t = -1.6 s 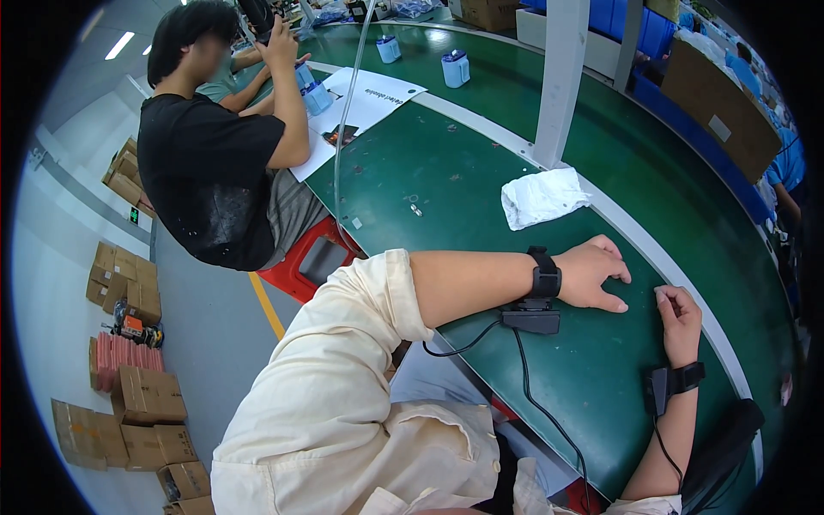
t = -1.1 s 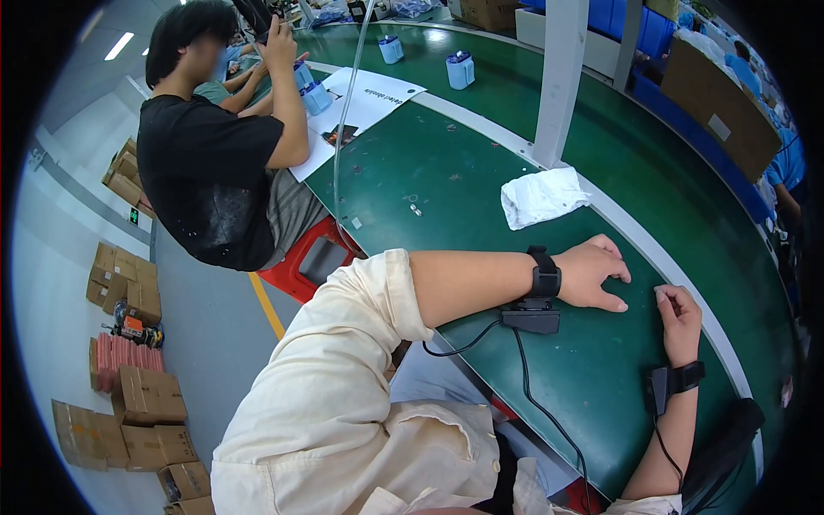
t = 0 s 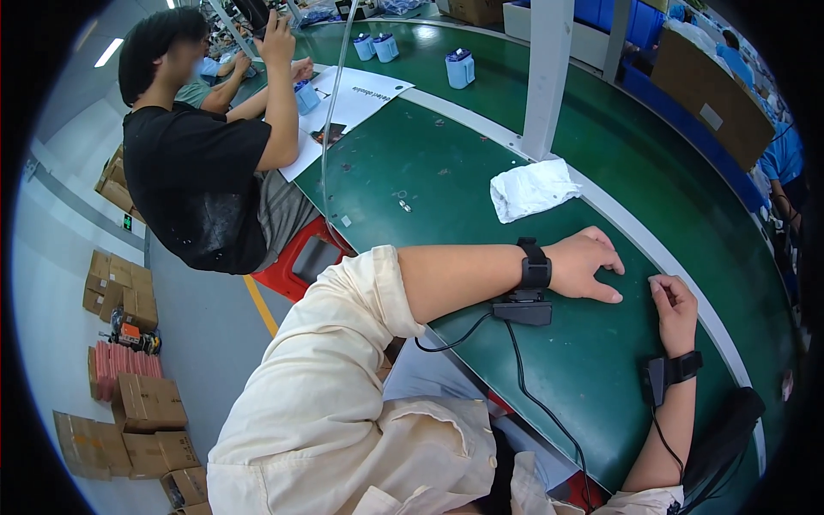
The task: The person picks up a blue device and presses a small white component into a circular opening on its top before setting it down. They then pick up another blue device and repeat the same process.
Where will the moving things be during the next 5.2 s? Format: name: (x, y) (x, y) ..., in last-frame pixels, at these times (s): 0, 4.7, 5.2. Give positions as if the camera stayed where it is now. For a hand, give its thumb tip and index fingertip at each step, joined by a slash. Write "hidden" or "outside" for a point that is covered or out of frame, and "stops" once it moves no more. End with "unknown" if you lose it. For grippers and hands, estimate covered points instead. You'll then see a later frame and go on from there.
right hand: (655, 285)/(652, 283) (636, 277)/(636, 273) (636, 277)/(636, 273)

